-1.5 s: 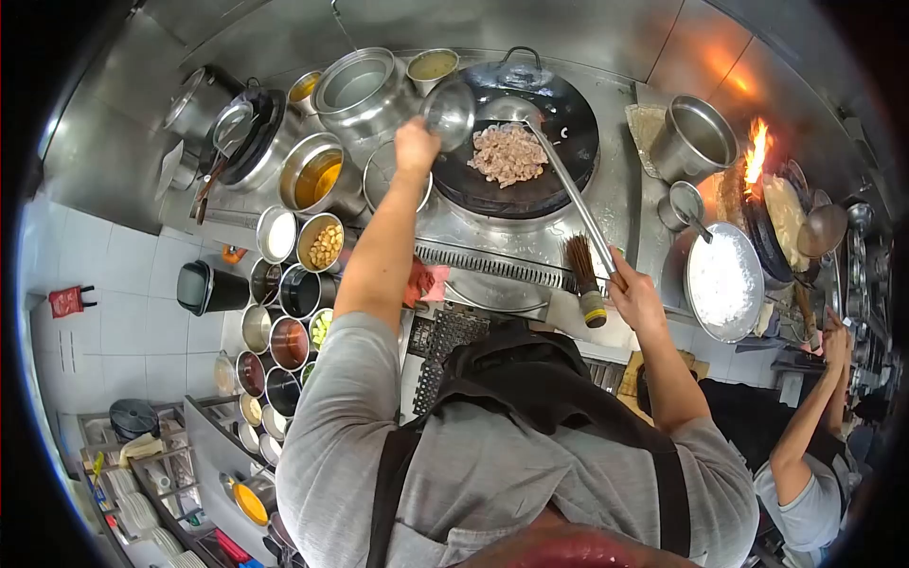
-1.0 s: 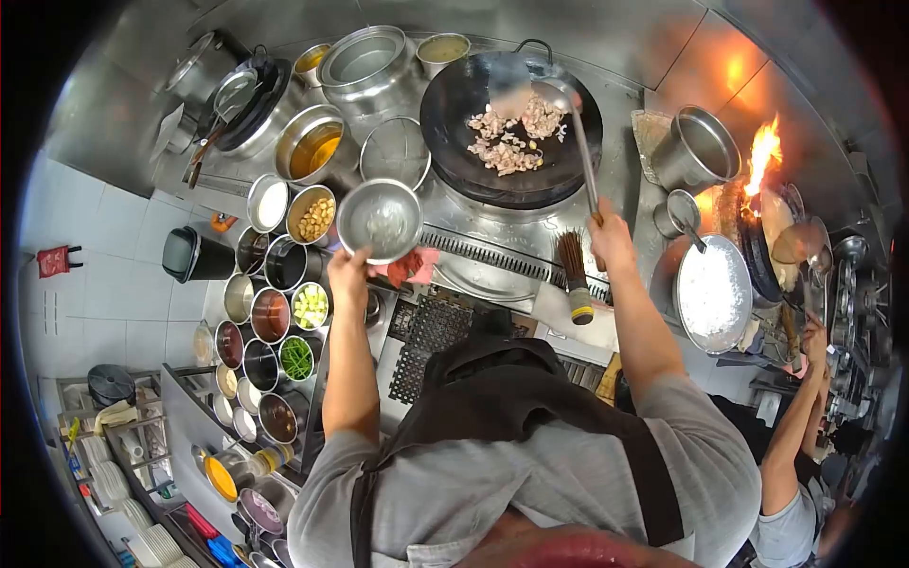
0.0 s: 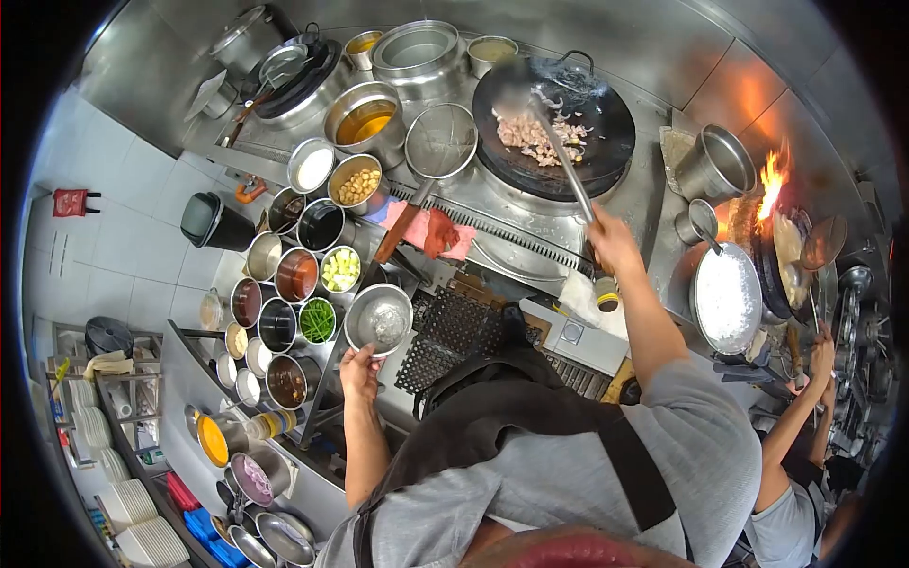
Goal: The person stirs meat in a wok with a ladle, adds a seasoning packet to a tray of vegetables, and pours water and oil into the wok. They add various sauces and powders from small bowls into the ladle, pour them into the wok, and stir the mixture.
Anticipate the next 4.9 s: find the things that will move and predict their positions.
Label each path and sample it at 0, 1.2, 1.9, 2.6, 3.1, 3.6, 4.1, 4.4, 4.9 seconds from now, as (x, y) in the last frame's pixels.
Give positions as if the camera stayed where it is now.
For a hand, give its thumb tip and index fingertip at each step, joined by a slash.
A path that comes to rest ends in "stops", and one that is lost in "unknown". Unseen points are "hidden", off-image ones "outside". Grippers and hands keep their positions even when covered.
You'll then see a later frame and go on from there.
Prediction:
steel mixing bowl: (379, 319) outside (288, 555) stops
long steel ladle with wooden grip: (560, 153) hidden hidden (581, 170) (581, 170) (581, 170) (578, 161) (611, 157) (581, 183)
left hand: (371, 345)/(369, 345) outside outside (415, 439)/(415, 435) (387, 329)/(389, 327) (385, 341)/(386, 336) (396, 333)/(398, 326) (408, 323)/(407, 314) (433, 271)/(433, 261)
right hand: (591, 231)/(591, 204) (379, 349)/(366, 340) (388, 357)/(380, 348) (550, 316)/(559, 318) (558, 325)/(567, 320) (558, 336)/(567, 327) (593, 233)/(605, 215) (619, 222)/(627, 199) (626, 254)/(623, 222)

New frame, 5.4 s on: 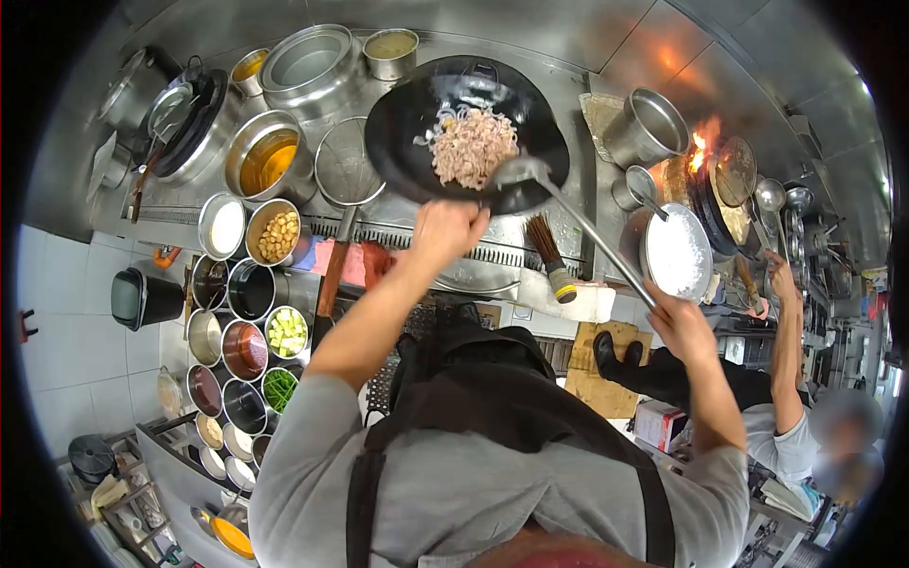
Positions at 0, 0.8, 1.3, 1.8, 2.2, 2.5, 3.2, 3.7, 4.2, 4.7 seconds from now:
long steel ladle with wooden grip: (585, 227) (538, 185) (561, 162) (518, 156) (505, 139) (547, 188) (563, 188) (564, 180) (567, 187) (527, 165)
black wok with meat: (467, 135) (477, 128) (479, 121) (478, 115) (479, 117) (479, 118) (470, 159) (480, 142) (482, 115) (456, 132)
left hand: (483, 213)/(469, 221) (485, 194)/(472, 203) (481, 179)/(470, 187) (477, 179)/(466, 188) (479, 181)/(461, 190) (478, 183)/(462, 190) (472, 256)/(462, 269) (486, 233)/(473, 243) (485, 179)/(479, 188) (429, 264)/(425, 256)
right hand: (655, 316)/(650, 280) (595, 259)/(589, 229) (592, 234)/(592, 210) (559, 219)/(556, 195) (544, 189)/(542, 161) (600, 248)/(589, 216) (621, 268)/(614, 230) (614, 260)/(613, 228) (616, 267)/(618, 237) (560, 294)/(553, 261)

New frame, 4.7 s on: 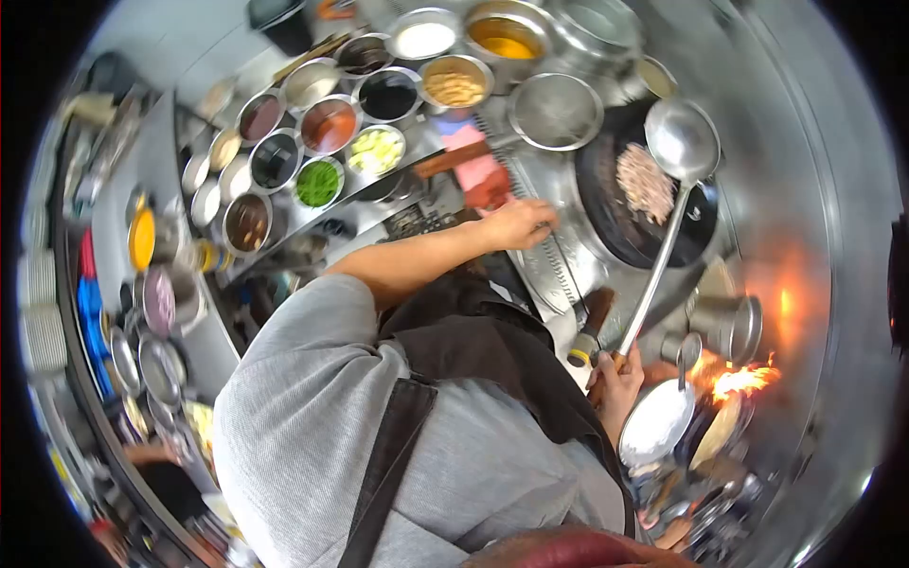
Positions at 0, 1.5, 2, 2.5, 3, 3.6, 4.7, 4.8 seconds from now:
long steel ladle with wooden grip: (663, 256) (416, 156) (673, 237) (663, 248) hidden hidden hidden hidden
small orange foil seasoning packet: hidden hidden hidden hidden (203, 463) (203, 459) (186, 460) (184, 451)
left hand: (547, 233)/(551, 225) (354, 316)/(351, 315) (382, 268)/(378, 267) (386, 302)/(383, 300) (253, 394)/(254, 387) (209, 455)/(203, 447) (185, 449)/(187, 448) (182, 434)/(183, 433)
right hand: (605, 353)/(622, 328) (469, 225)/(455, 200) (647, 324)/(668, 294) (646, 288)/(661, 278) (380, 239)/(372, 222) (261, 330)/(254, 323) (211, 399)/(207, 395) (202, 416)/(205, 406)

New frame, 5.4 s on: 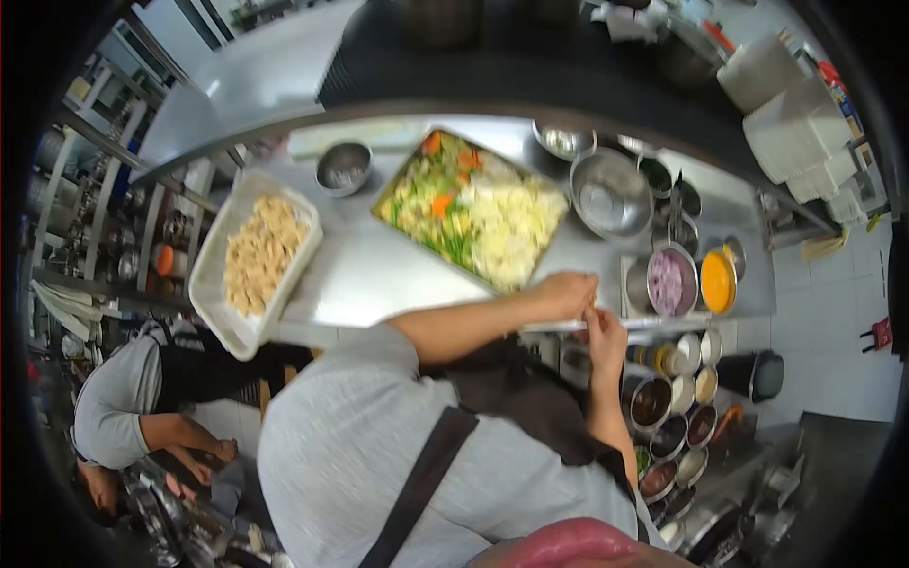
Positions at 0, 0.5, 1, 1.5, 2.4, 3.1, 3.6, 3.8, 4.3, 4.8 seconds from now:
long steel ladle with wooden grip: hidden hidden hidden hidden outside outside outside outside (615, 561) (607, 546)
small orange foil seasoning packet: (589, 305) (593, 312) (616, 327) (639, 404) outside outside (611, 353) (588, 265) hidden hidden
left hand: (594, 297)/(587, 292) (593, 299)/(588, 298) (599, 323)/(604, 311) (622, 385)/(633, 376) outside (563, 567)/(562, 565) (596, 331)/(605, 334) (578, 250)/(580, 246) (584, 283)/(582, 279) (582, 286)/(583, 280)
right hand: (589, 309)/(589, 311) (599, 321)/(593, 318) (613, 335)/(608, 332) (629, 409)/(626, 404) outside outside outside outside (576, 567)/outside (576, 551)/(590, 550)

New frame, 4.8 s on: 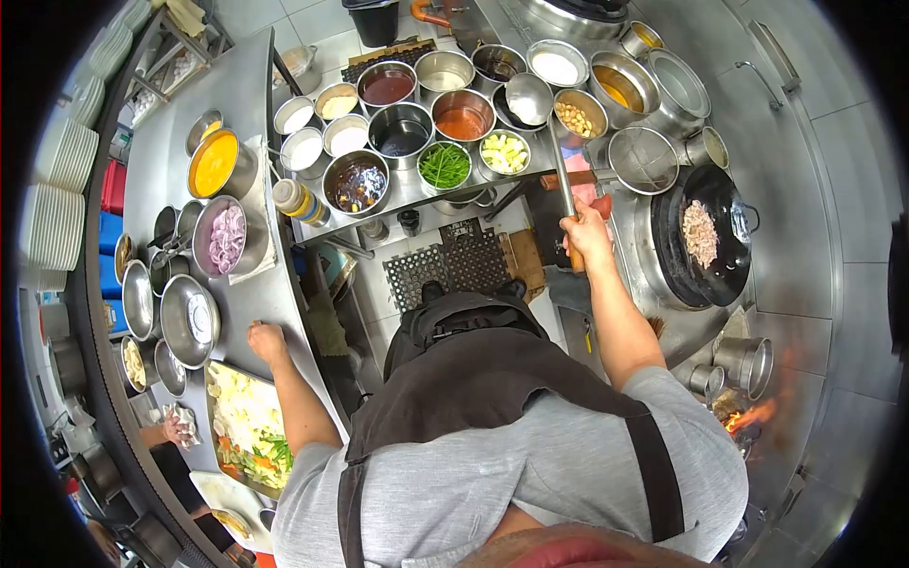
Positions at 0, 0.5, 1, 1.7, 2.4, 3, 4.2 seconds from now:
long steel ladle with wooden grip: (560, 168) (555, 164) (593, 169) (720, 268) (720, 235) (718, 247) (707, 221)
left hand: (262, 327)/(259, 323) (264, 329)/(261, 326) (266, 326)/(263, 326) (259, 323)/(256, 321) (190, 419)/(189, 418) (229, 310)/(221, 304) (563, 146)/(567, 142)
right hand: (564, 224)/(565, 196) (558, 218)/(563, 195) (606, 217)/(599, 204) (697, 329)/(714, 308) (675, 258)/(684, 262) (697, 259)/(691, 261) (691, 261)/(687, 254)

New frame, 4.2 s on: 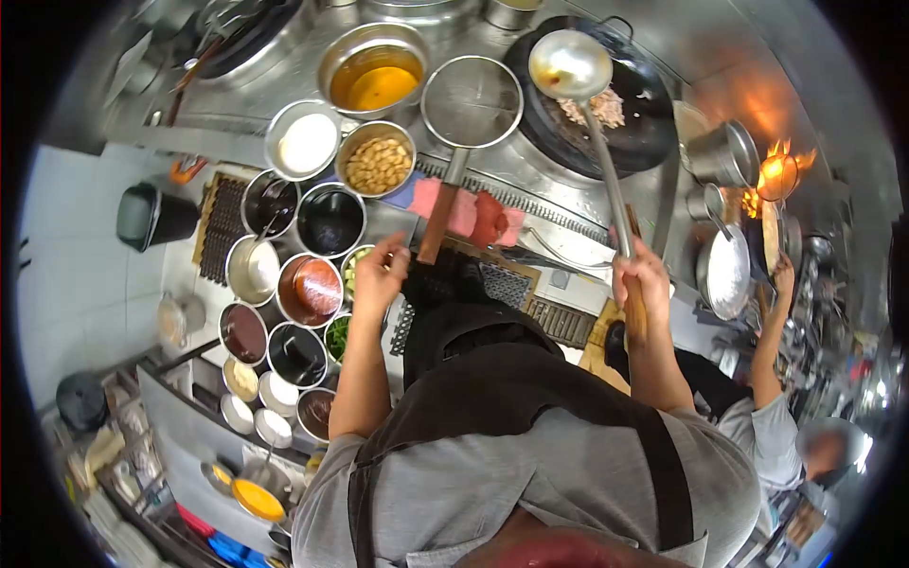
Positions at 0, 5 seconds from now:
long steel ladle with wooden grip: (608, 173) outside
right hand: (627, 263)/(614, 233) outside

